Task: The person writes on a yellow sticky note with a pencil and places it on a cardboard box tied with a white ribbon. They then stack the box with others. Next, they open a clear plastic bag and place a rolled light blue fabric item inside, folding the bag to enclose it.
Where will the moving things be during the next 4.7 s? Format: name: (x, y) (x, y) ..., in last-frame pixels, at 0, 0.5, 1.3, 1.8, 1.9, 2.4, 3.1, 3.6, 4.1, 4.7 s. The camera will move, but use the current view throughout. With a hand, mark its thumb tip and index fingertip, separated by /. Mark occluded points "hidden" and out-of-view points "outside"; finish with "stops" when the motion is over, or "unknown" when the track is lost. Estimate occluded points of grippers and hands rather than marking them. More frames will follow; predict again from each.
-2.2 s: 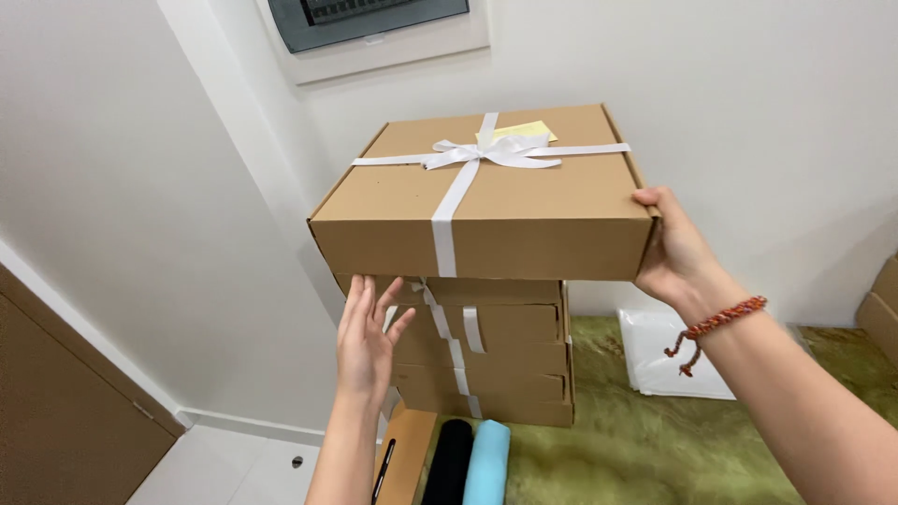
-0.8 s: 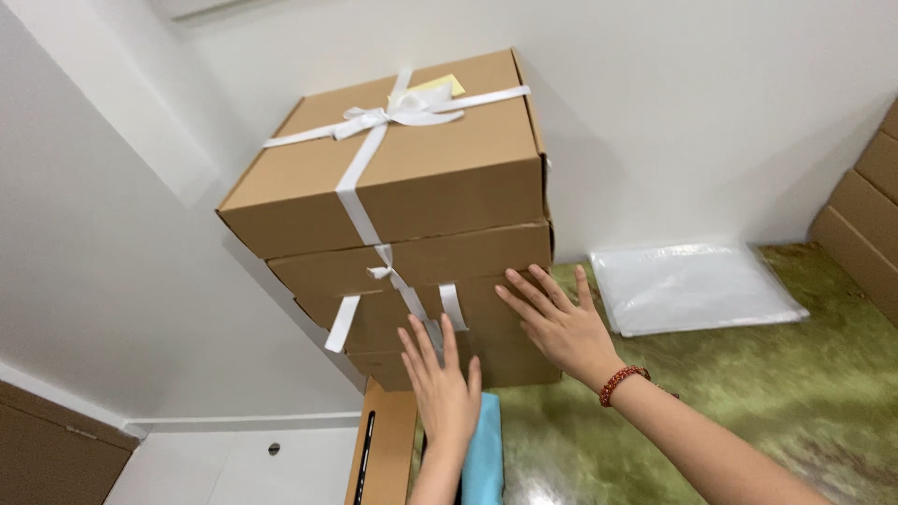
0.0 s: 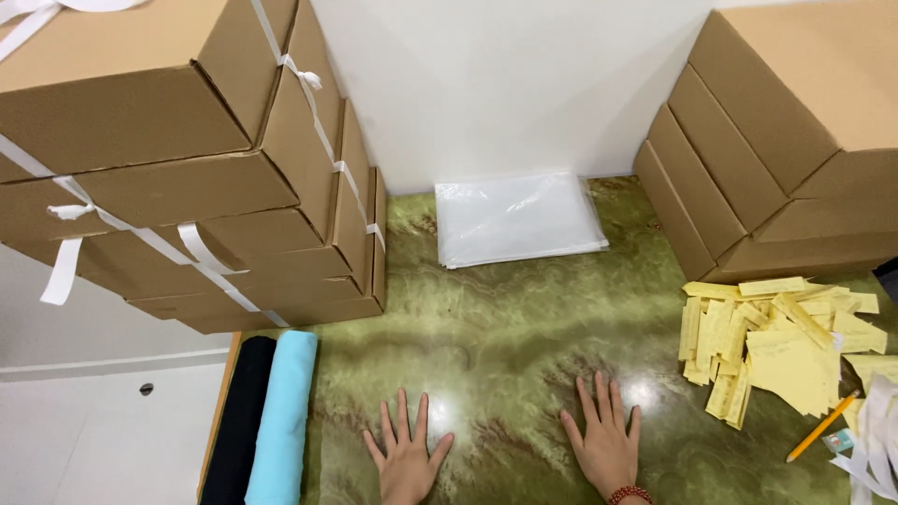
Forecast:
clear plastic zip bag: (518, 219) (518, 219) (518, 219) (518, 219) (513, 219) (514, 218) (516, 214) (542, 311) (544, 359) (533, 324)
left hand: (454, 432)/(424, 394) (465, 474)/(431, 429) (485, 404)/(452, 362) (493, 360)/(460, 313) (495, 356)/(460, 309) (495, 357)/(460, 308) (494, 356)/(461, 306) (456, 339)/(457, 362) (448, 359)/(439, 387) (452, 257)/(470, 253)
right hand: (560, 413)/(579, 378) (582, 440)/(622, 404) (580, 359)/(592, 334) (582, 246)/(597, 245) (577, 247)/(593, 246) (566, 259)/(569, 262) (577, 243)/(577, 241) (618, 352)/(612, 352) (646, 382)/(631, 382) (650, 400)/(647, 394)

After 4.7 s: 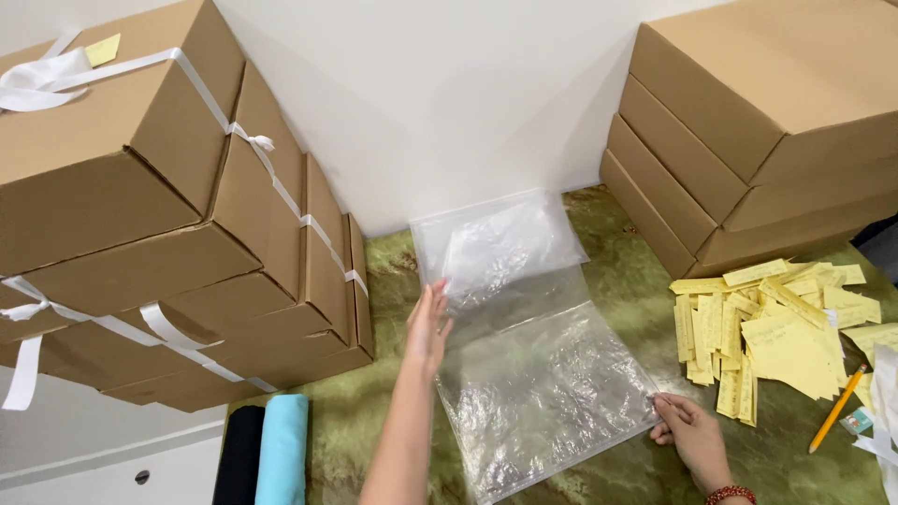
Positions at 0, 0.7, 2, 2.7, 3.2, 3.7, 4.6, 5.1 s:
clear plastic zip bag: (522, 344) (519, 362) (516, 368) (513, 371) (518, 364) (520, 381) (484, 356) (490, 381)
rolled light blue fabric: (283, 453) (283, 453) (283, 453) (283, 453) (283, 453) (283, 453) (283, 453) (314, 456)
left hand: (430, 288)/(448, 281) (476, 481)/(482, 480) (489, 483)/outside (443, 477)/outside (525, 471)/(508, 443) (501, 457)/(508, 421) (457, 448)/(427, 408) (309, 500)/outside
right hand: (655, 402)/(651, 397) (595, 432)/(595, 430) (500, 484)/outside (650, 417)/(643, 436) (654, 413)/(648, 433) (523, 446)/(519, 410) (513, 445)/(508, 382) (525, 461)/(515, 419)

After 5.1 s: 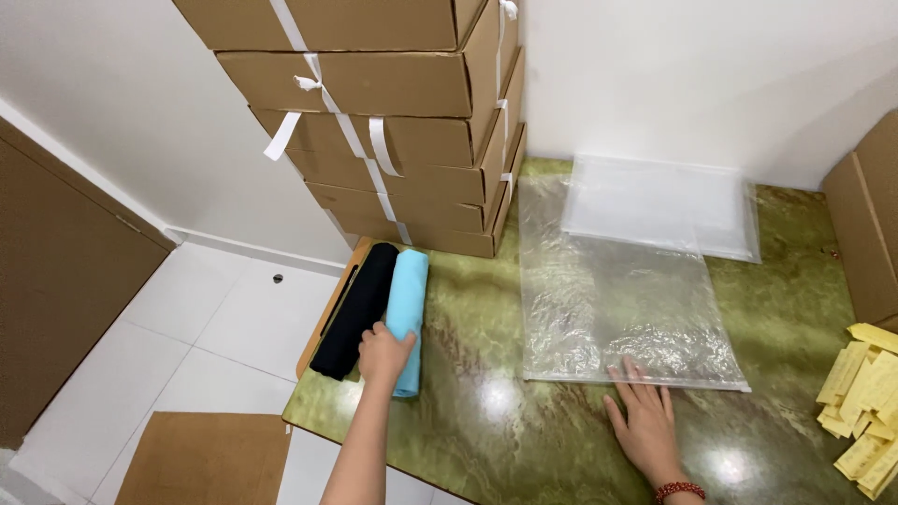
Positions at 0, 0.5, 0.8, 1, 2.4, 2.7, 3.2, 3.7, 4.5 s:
clear plastic zip bag: (622, 288) (622, 288) (622, 288) (622, 288) (634, 299) (638, 302) (672, 329) (669, 348) (647, 339)
rolled light blue fabric: (404, 321) (533, 348) (662, 396) (728, 423) (670, 474) (663, 439) (676, 361) (666, 370) (647, 309)
left hand: (412, 332)/(382, 330) (529, 365)/(513, 343) (647, 416)/(628, 376) (679, 423)/(658, 395) (568, 359)/(597, 333) (560, 367)/(611, 338) (601, 421)/(648, 415) (563, 366)/(554, 360) (578, 413)/(565, 418)
right hand: (603, 399)/(609, 363) (633, 390)/(601, 391) (728, 381)/(660, 360) (728, 397)/(721, 386) (650, 458)/(648, 436) (653, 406)/(648, 400) (707, 347)/(661, 338) (669, 373)/(710, 352) (609, 347)/(628, 305)

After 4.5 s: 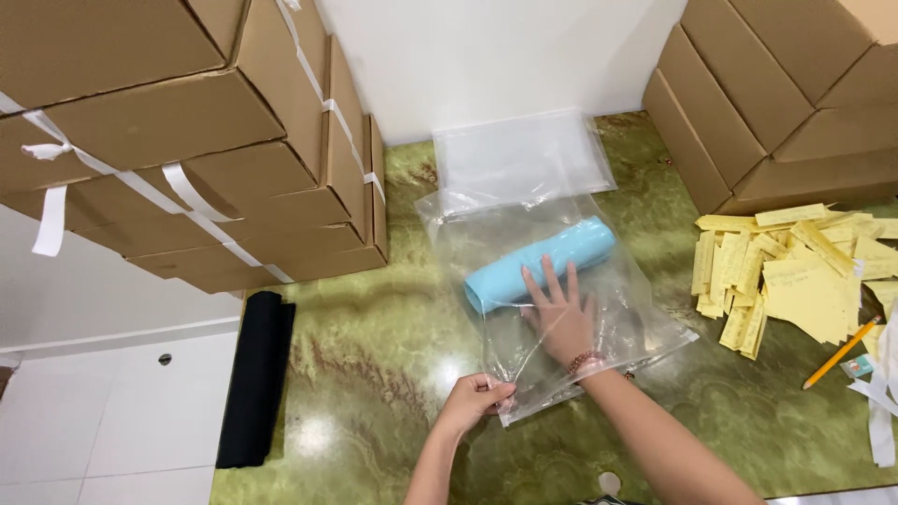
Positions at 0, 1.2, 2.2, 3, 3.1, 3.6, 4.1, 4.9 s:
clear plastic zip bag: (547, 297) (526, 256) (537, 269) (529, 347) (525, 355) (521, 350) (514, 318) (512, 326)
rolled light blue fabric: (540, 265) (489, 188) (484, 182) (484, 228) (483, 234) (485, 238) (486, 247) (486, 247)
left hand: (514, 385)/(504, 395) (512, 364)/(506, 365) (507, 349)/(497, 363) (466, 423)/(442, 393) (464, 434)/(435, 399) (465, 334)/(436, 304) (480, 313)/(452, 283) (479, 316)/(450, 287)
right hand: (520, 311)/(523, 267) (489, 240)/(477, 207) (587, 308)/(607, 270) (649, 358)/(643, 345) (620, 346)/(618, 329) (534, 303)/(535, 269) (493, 305)/(493, 277) (517, 306)/(530, 272)

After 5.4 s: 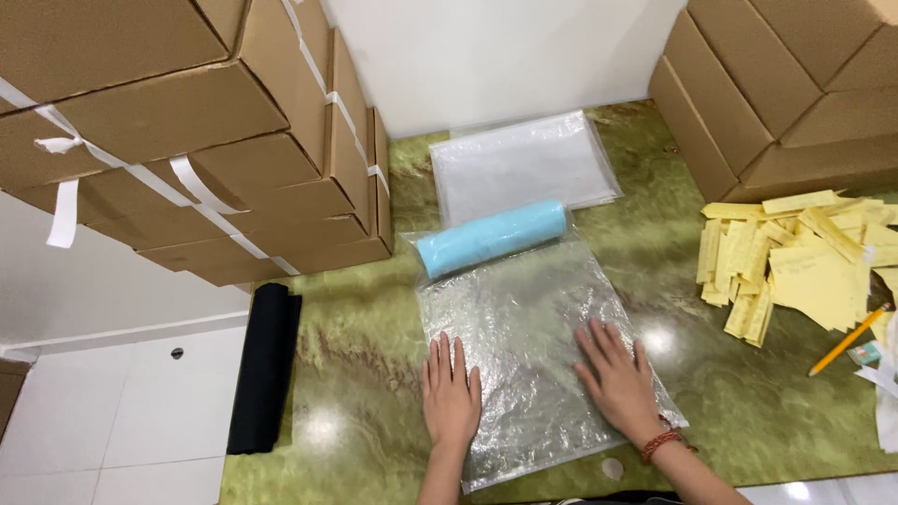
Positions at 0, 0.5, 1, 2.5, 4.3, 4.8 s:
clear plastic zip bag: (530, 344) (527, 345) (514, 350) (514, 325) (531, 341) (535, 344)
left hand: (476, 369)/(456, 338) (459, 418)/(440, 388) (597, 403)/(599, 376) (596, 344)/(592, 357) (443, 348)/(439, 341) (443, 347)/(424, 339)
right hand: (571, 367)/(574, 330) (661, 391)/(650, 392) (635, 379)/(620, 357) (616, 300)/(611, 309) unknown

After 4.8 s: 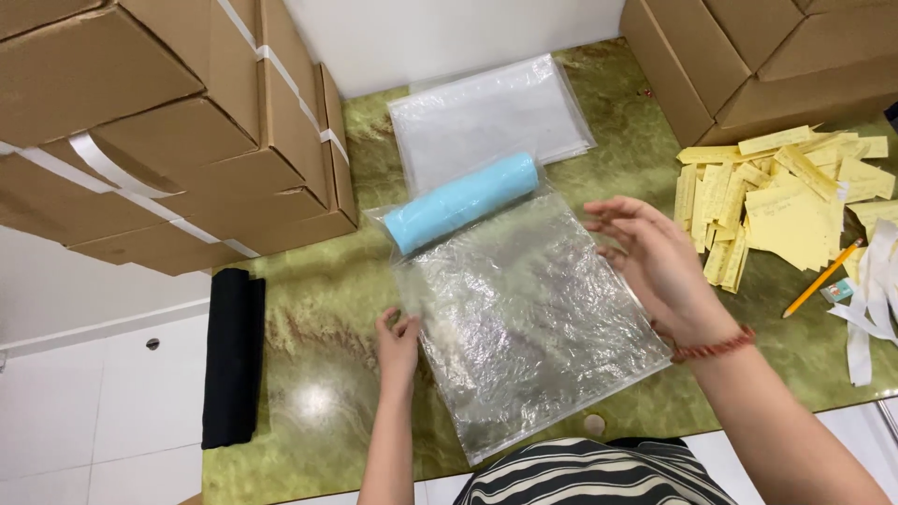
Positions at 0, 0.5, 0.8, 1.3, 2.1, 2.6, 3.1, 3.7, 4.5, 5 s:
clear plastic zip bag: (512, 306) (519, 304) (512, 285) (466, 180) (515, 288) (519, 299) (547, 325) (549, 344) stops
rolled light blue fabric: (462, 203) (462, 203) (462, 196) (443, 175) (496, 248) (499, 257) (538, 285) (537, 295) stops
left hand: (417, 318)/(397, 310) (423, 312)/(421, 313) (403, 297)/(407, 298) (344, 181)/(351, 185) (424, 355)/(429, 369) (428, 371)/(429, 379) (442, 386)/(428, 394) (510, 334)/(501, 319) (527, 351)/(528, 315) (522, 378)/(515, 342)
right hand: (616, 231)/(607, 209) (577, 244)/(586, 244) (598, 226)/(601, 227) (579, 115)/(578, 126) (641, 296)/(629, 299) (627, 316)/(631, 324) (654, 365)/(677, 380) (587, 288)/(591, 262) (548, 323)/(549, 286) (524, 371)/(509, 347)

